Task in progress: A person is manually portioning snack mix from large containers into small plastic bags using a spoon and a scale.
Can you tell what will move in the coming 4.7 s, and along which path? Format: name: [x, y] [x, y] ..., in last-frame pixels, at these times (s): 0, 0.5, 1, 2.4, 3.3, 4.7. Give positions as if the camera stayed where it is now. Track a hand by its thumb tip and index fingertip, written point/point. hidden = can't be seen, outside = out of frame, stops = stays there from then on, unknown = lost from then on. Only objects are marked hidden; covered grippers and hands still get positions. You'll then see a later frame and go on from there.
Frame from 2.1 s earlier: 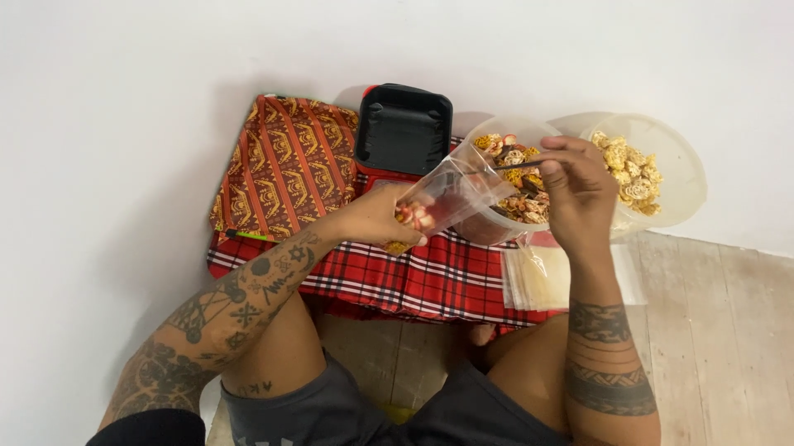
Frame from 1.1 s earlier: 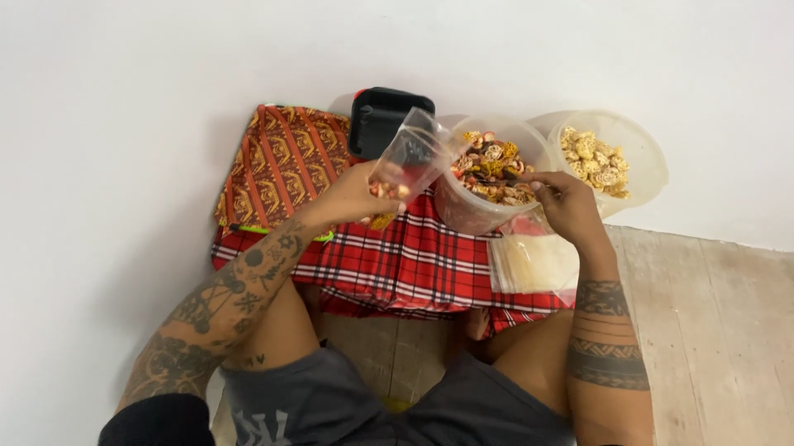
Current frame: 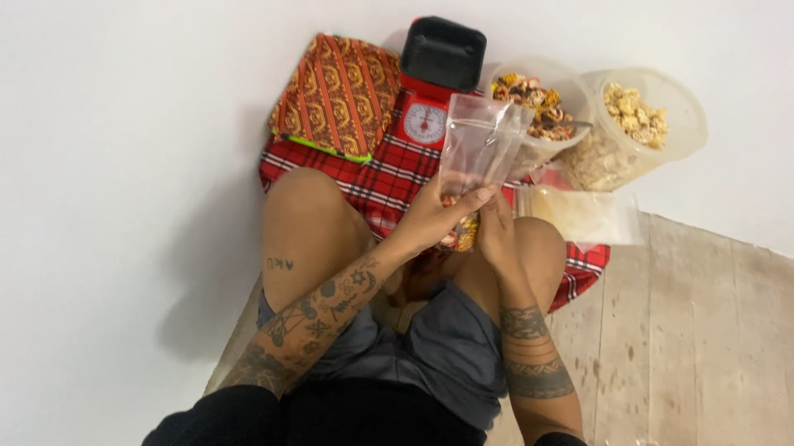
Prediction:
clear plastic zip bag with snack mix: [475, 168] [468, 147] [499, 104] [427, 21] stops
left hand: [487, 196]/[477, 181] [482, 172]/[469, 159] [469, 161]/[461, 136] [408, 184]/[411, 177] [404, 187]/[414, 170] [428, 80]/[428, 55]
right hand: [490, 194]/[467, 181] [482, 186]/[472, 164] [475, 166]/[492, 149] [462, 195]/[460, 189] [457, 179]/[459, 172] [457, 88]/[457, 76]

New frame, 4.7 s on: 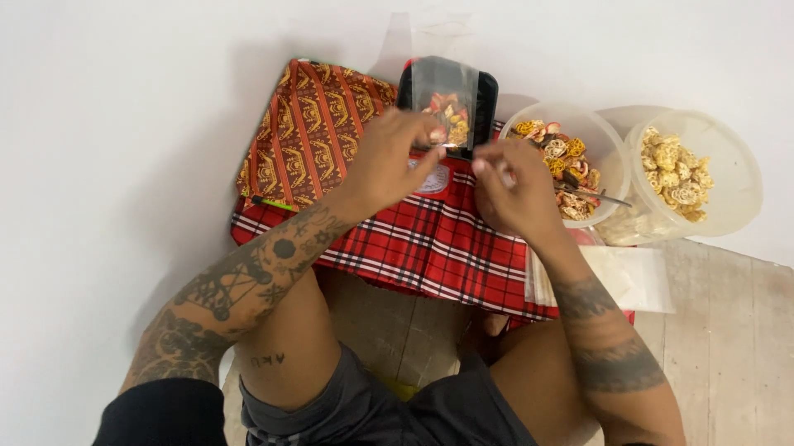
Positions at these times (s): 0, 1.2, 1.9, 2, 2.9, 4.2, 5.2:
clear plastic zip bag with snack mix: [443, 92] [455, 95] [445, 142] [447, 147] [468, 190] [455, 207] [453, 211]
metal spoon: [588, 193] [588, 193] [585, 196] [575, 192] [580, 170] [611, 174] [505, 197]
left hand: [438, 156]/[439, 131] [481, 165]/[450, 96] [456, 165]/[458, 115] [458, 168]/[458, 115] [476, 213]/[479, 165] [471, 231]/[462, 188] [472, 243]/[473, 194]
right hand: [474, 168]/[474, 153] [445, 193]/[454, 162] [588, 212]/[591, 200] [581, 196]/[584, 192] [623, 167]/[608, 162] [662, 163]/[642, 162] [508, 201]/[499, 196]

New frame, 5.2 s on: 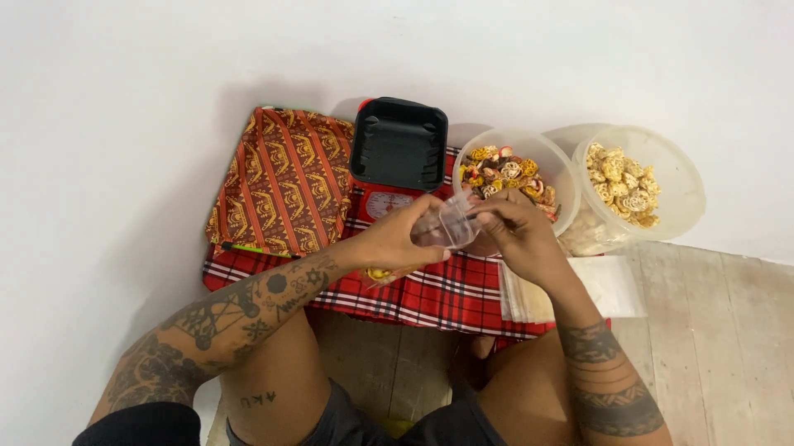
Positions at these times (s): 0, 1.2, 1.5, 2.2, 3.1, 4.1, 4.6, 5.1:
metal spoon: [475, 214] [541, 178] [558, 173] [554, 178] [554, 187] [482, 204] [484, 203] [481, 210]
right hand: [479, 218]/[470, 213] [564, 172]/[554, 177] [595, 164]/[585, 164] [604, 171]/[588, 169] [601, 175]/[585, 177] [507, 203]/[505, 196] [516, 195]/[510, 191] [502, 209]/[498, 205]

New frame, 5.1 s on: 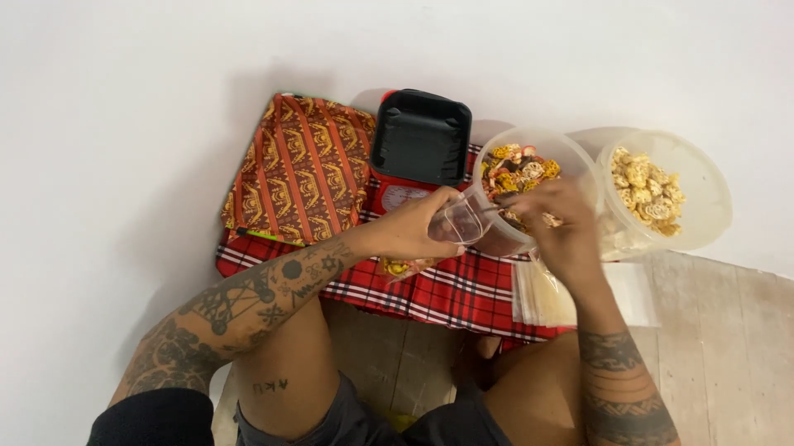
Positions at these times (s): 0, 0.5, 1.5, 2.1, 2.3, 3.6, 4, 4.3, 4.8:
metal spoon: [494, 208] [490, 214] [550, 177] [528, 181] [546, 171] [562, 180] [476, 214] [491, 204] [478, 216]
left hand: [463, 259]/[461, 205] [458, 250]/[455, 201] [441, 246]/[441, 209] [443, 255]/[446, 208] [443, 257]/[448, 207] [455, 253]/[443, 205] [463, 251]/[454, 203] [444, 253]/[457, 208] [452, 262]/[464, 206]
right hand: [515, 208]/[512, 204] [504, 214]/[499, 215] [612, 159]/[606, 161] [544, 175]/[535, 173] [569, 164]/[558, 164] [592, 168]/[580, 167] [487, 208]/[481, 203] [517, 199]/[510, 197] [483, 223]/[477, 219]

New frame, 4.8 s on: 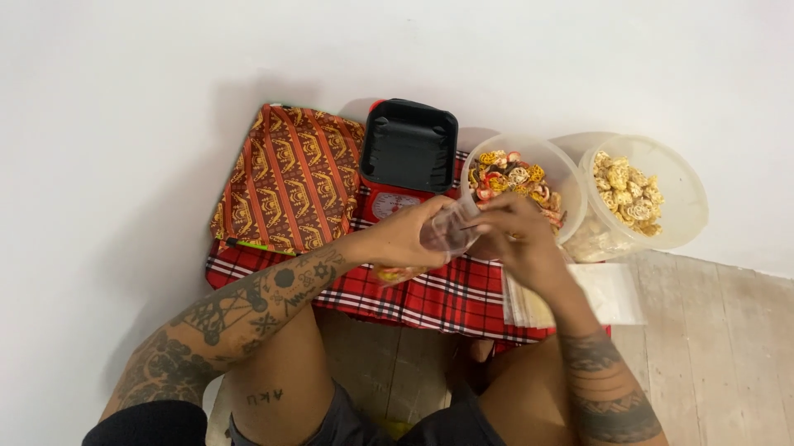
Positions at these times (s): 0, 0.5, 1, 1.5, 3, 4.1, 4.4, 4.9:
metal spoon: [471, 222] [462, 228] [458, 229] [559, 167] [533, 192] [477, 211] stops
left hand: [447, 267]/[458, 212] [447, 263]/[453, 209] [453, 261]/[454, 206] [437, 258]/[438, 203] [442, 257]/[434, 207] [446, 264]/[449, 208] stops
right hand: [477, 228]/[471, 224] [467, 234]/[464, 227] [469, 232]/[460, 229] [631, 166]/[626, 159] [591, 179]/[570, 178] [500, 209]/[495, 205] stops

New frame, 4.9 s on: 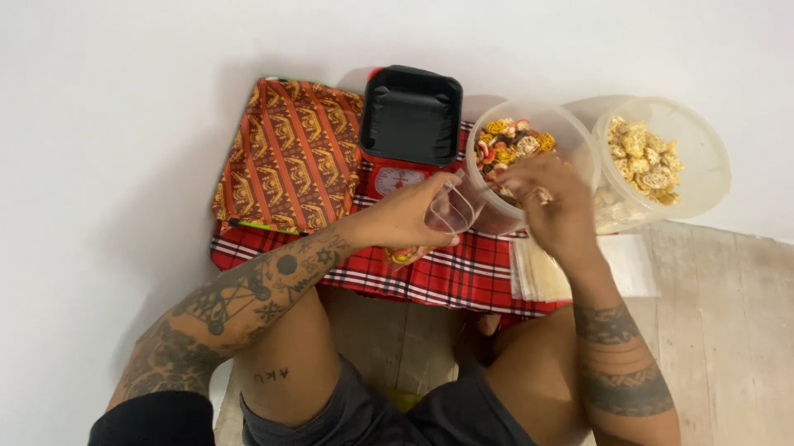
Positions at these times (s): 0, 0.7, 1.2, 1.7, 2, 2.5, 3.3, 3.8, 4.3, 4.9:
clear plastic zip bag with snack mix: [440, 214] [431, 202] [429, 201] [430, 202] [428, 203] [428, 206] stops
metal spoon: [488, 187] [556, 141] [545, 149] [544, 149] [536, 151] [551, 149] [533, 151] [542, 157] [558, 153] [476, 195]
left hand: [454, 246]/[457, 182] [442, 227]/[442, 170] [448, 230]/[444, 172] [445, 231]/[443, 172] [447, 234]/[443, 175] [448, 236]/[442, 178] stops
right hand: [506, 184]/[499, 181] [631, 137]/[619, 138] [582, 143]/[568, 140] [584, 143]/[570, 140] [568, 147]/[556, 145] [597, 143]/[584, 141] [570, 146]/[554, 145] [580, 143]/[569, 146] [608, 142]/[593, 144] [486, 198]/[479, 187]

